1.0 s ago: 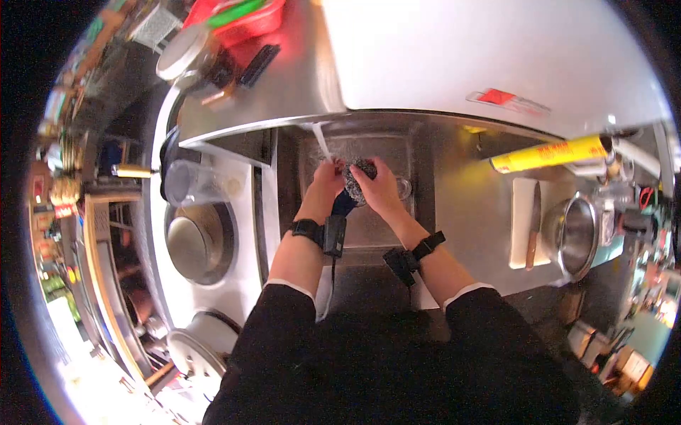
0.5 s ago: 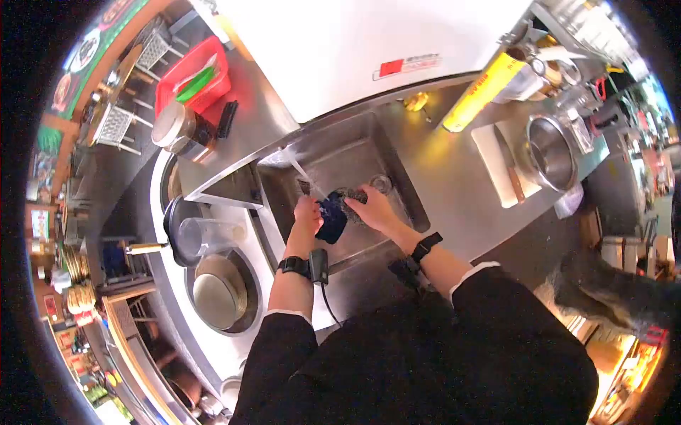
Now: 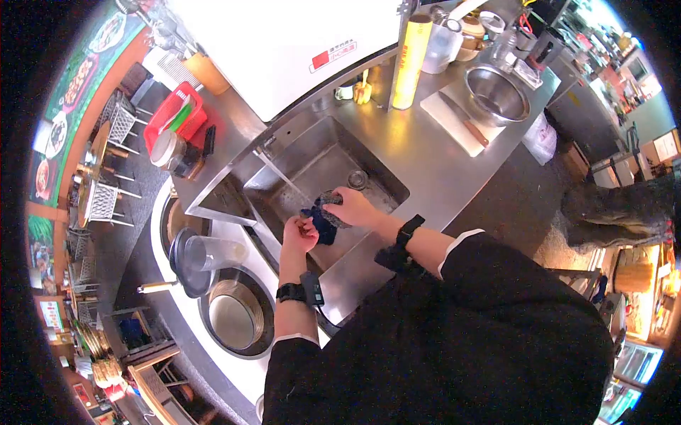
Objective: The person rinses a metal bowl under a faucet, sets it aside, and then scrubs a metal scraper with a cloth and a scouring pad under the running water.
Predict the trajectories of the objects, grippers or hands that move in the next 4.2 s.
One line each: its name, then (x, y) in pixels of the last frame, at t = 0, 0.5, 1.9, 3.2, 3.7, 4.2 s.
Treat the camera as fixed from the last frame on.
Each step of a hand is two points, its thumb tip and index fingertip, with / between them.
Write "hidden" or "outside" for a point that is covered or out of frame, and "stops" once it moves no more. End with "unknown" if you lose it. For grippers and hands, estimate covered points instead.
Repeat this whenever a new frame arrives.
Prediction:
steel wool scouring pad: (334, 208) (335, 202) (365, 195) (347, 177) (334, 190) (352, 192)
left hand: (297, 214)/(307, 216) (292, 223)/(305, 220) (296, 214)/(307, 213) (313, 207)/(326, 204) (305, 211)/(319, 206) (298, 211)/(310, 206)
right hand: (327, 207)/(336, 195) (327, 199)/(340, 192) (360, 189)/(368, 186) (344, 172)/(349, 168) (333, 189)/(336, 182) (348, 188)/(351, 182)

